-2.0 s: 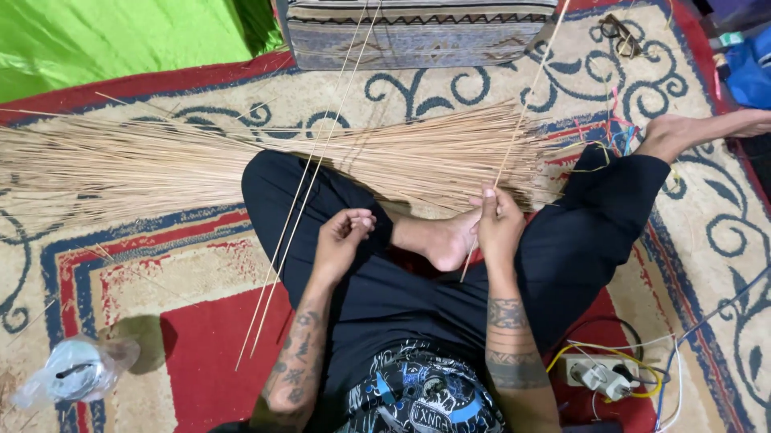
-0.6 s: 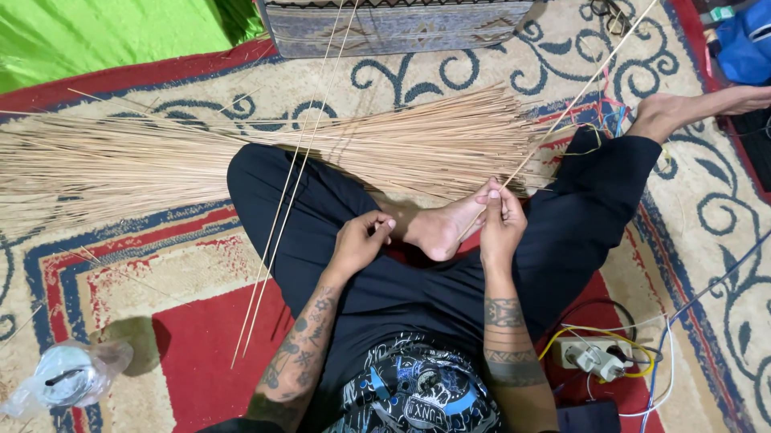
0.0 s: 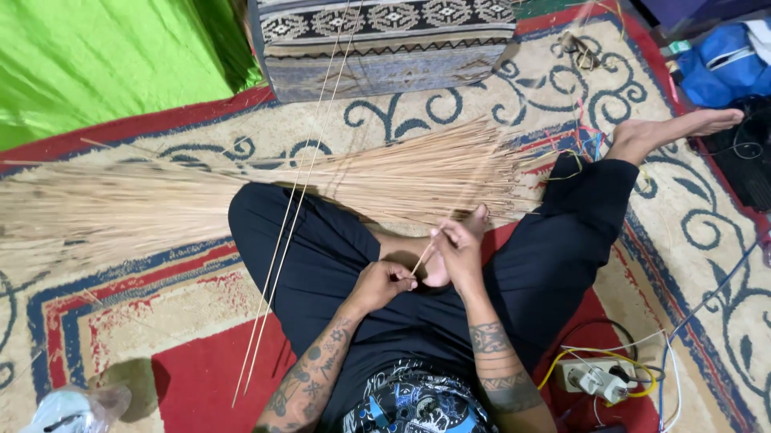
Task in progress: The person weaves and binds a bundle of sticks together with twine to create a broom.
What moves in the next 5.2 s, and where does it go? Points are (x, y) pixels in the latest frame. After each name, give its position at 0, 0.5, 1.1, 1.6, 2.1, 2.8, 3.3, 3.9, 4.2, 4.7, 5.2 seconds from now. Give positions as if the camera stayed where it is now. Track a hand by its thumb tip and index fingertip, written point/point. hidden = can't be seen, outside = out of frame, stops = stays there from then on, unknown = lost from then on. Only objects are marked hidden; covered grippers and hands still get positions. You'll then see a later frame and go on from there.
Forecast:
long thin tan stick: (496, 147) (531, 94) (529, 238) (523, 201) (590, 152) (528, 187) (520, 171) (408, 233) (337, 210) hidden hidden
small bunch of thin tan sticks: (299, 192) (299, 192) (299, 192) (299, 192) (299, 192) (299, 192) (299, 192) (299, 192) (299, 192) (292, 200) (491, 213)
left hand: (416, 283)/(414, 280) (410, 283)/(409, 278) (357, 232)/(361, 225) (412, 266)/(411, 270) (403, 295)/(410, 301) (382, 225)/(376, 204) (400, 285)/(415, 272) (390, 271)/(392, 255) (319, 249)/(321, 239) (297, 238)/(296, 234) (346, 261)/(352, 247)
right hand: (433, 233)/(435, 220) (427, 230)/(422, 226) (538, 227)/(526, 218) (459, 226)/(456, 215) (524, 191)/(512, 180) (472, 218)/(458, 213) (447, 222)/(441, 213) (393, 248)/(380, 247) (428, 235)/(420, 229) (419, 241)/(415, 233) (557, 182)/(559, 179)

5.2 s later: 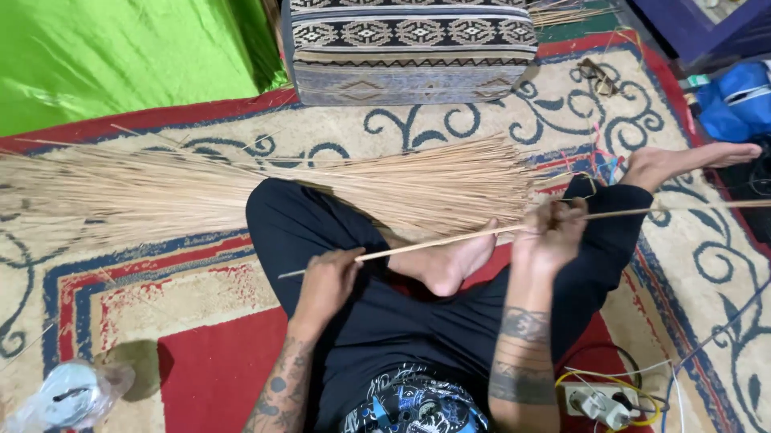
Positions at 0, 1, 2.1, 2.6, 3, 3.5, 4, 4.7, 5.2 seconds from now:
small bunch of thin tan sticks: (512, 229) (540, 228) (320, 138) (322, 147) stops
long thin tan stick: hidden hidden hidden hidden hidden (397, 230) (522, 276) (580, 267) (525, 273)
left hand: (359, 265)/(366, 252) (359, 258)/(360, 245) (295, 241)/(277, 233) (383, 218)/(389, 202) (380, 204)/(381, 198) (446, 257)/(446, 247) (440, 256)/(441, 251) (408, 228)/(411, 223) (383, 221)/(391, 211)
right hand: (574, 205)/(576, 202) (524, 225)/(513, 219) (460, 250)/(458, 246) (451, 255)/(451, 252) (448, 257)/(449, 252) (458, 240)/(449, 239) (444, 247)/(443, 245) (516, 238)/(500, 240) (453, 241)/(445, 240)

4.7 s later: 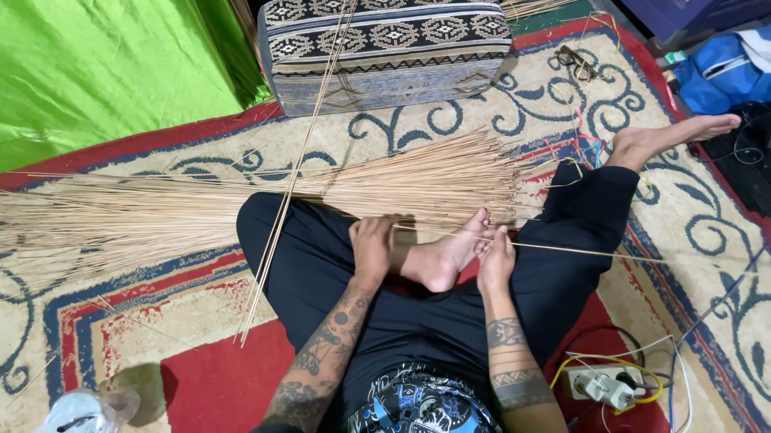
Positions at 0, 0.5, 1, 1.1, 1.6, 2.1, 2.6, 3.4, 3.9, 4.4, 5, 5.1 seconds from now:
long thin tan stick: (566, 250) (513, 261) (489, 237) (475, 233) (511, 278) (490, 253) (480, 265) (450, 246) (347, 240) (298, 278) (290, 281) (290, 281)
left hand: (395, 228)/(397, 223) (369, 223)/(376, 212) (319, 217)/(319, 203) (308, 217)/(308, 205) (399, 242)/(407, 236) (295, 228)/(300, 218) (408, 259)/(411, 250) (303, 233)/(306, 229) (313, 239)/(310, 226) (397, 268)/(392, 258) stops
right hand: (503, 227)/(487, 231) (441, 237)/(433, 237) (493, 226)/(481, 227) (512, 227)/(497, 226) (447, 259)/(436, 251) (498, 248)/(471, 244) (460, 262)/(436, 256) (492, 249)/(478, 239) (486, 244)/(480, 234) (440, 264)/(434, 250) (431, 271)/(429, 260) (430, 269)/(430, 259)

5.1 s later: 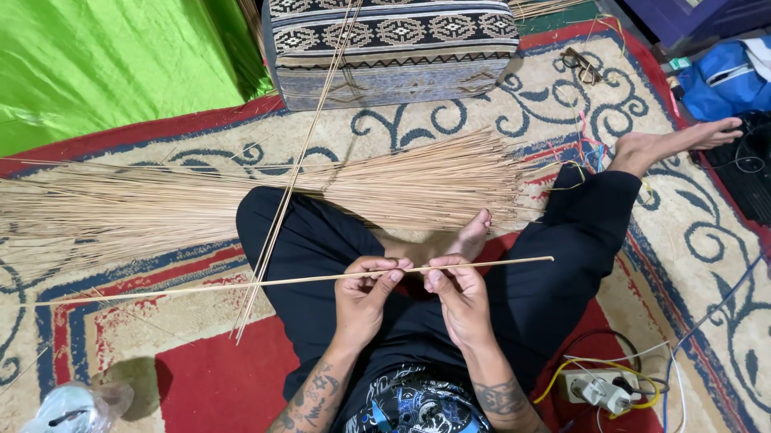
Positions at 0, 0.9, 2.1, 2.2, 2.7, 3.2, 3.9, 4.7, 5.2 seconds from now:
long thin tan stick: (289, 280) (218, 259) (510, 257) (515, 258) (421, 232) (532, 221) (537, 150) (322, 162) (315, 165)
left hand: (400, 271)/(395, 265) (356, 250)/(352, 244) (306, 237)/(306, 232) (322, 243)/(322, 242) (164, 228)/(163, 226) (404, 283)/(406, 288) (401, 302)/(403, 309) (304, 238)/(300, 224) (296, 243)/(294, 237)
right hand: (431, 272)/(432, 261) (441, 265)/(439, 244) (470, 249)/(466, 243) (457, 249)/(453, 244) (638, 223)/(632, 219) (455, 248)/(446, 244) (468, 230)/(467, 226) (398, 273)/(390, 267) (402, 269)/(396, 263)

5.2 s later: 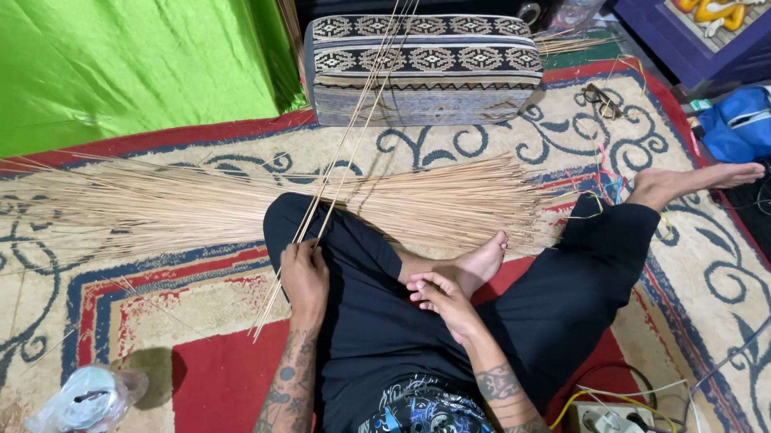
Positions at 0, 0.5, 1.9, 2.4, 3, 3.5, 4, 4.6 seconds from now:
long thin tan stick: hidden hidden (497, 285) (495, 281) (509, 290) (546, 255) (478, 231) (486, 224)
left hand: (318, 250)/(316, 244) (412, 240)/(418, 221) (459, 269)/(459, 268) (459, 281)/(460, 279) (465, 278)/(469, 273) (411, 246)/(411, 243) (408, 224)/(410, 219) (414, 225)/(395, 208)
right hand: (419, 283)/(413, 277) (417, 288)/(414, 283) (470, 260)/(463, 256) (469, 264)/(465, 264) (478, 266)/(475, 264) (600, 252)/(575, 262) (488, 227)/(479, 218) (513, 232)/(497, 222)

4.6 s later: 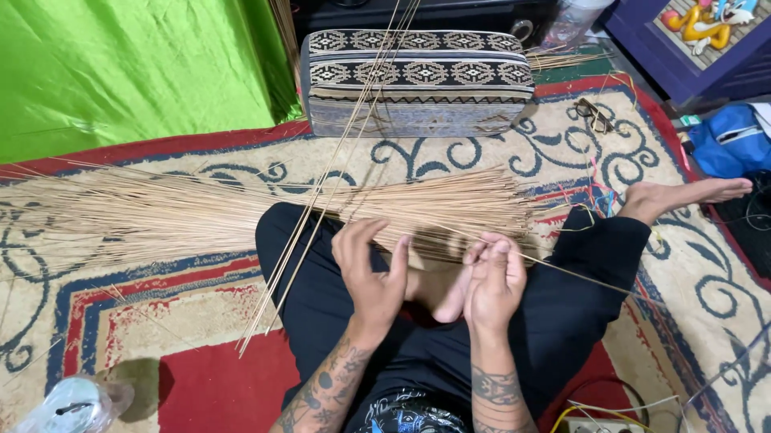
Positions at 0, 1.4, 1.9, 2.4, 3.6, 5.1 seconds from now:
long thin tan stick: (476, 238) (465, 249) (468, 268) (514, 265) (488, 258) (456, 254)
left hand: (403, 239)/(384, 222) (393, 235)/(393, 231) (345, 216)/(343, 203) (339, 220)/(337, 205) (357, 235)/(353, 224) (369, 238)/(371, 230)
right hand: (502, 246)/(487, 236) (453, 244)/(441, 236) (421, 274)/(414, 273) (490, 315)/(474, 389) (481, 256)/(466, 251) (470, 254)/(461, 249)

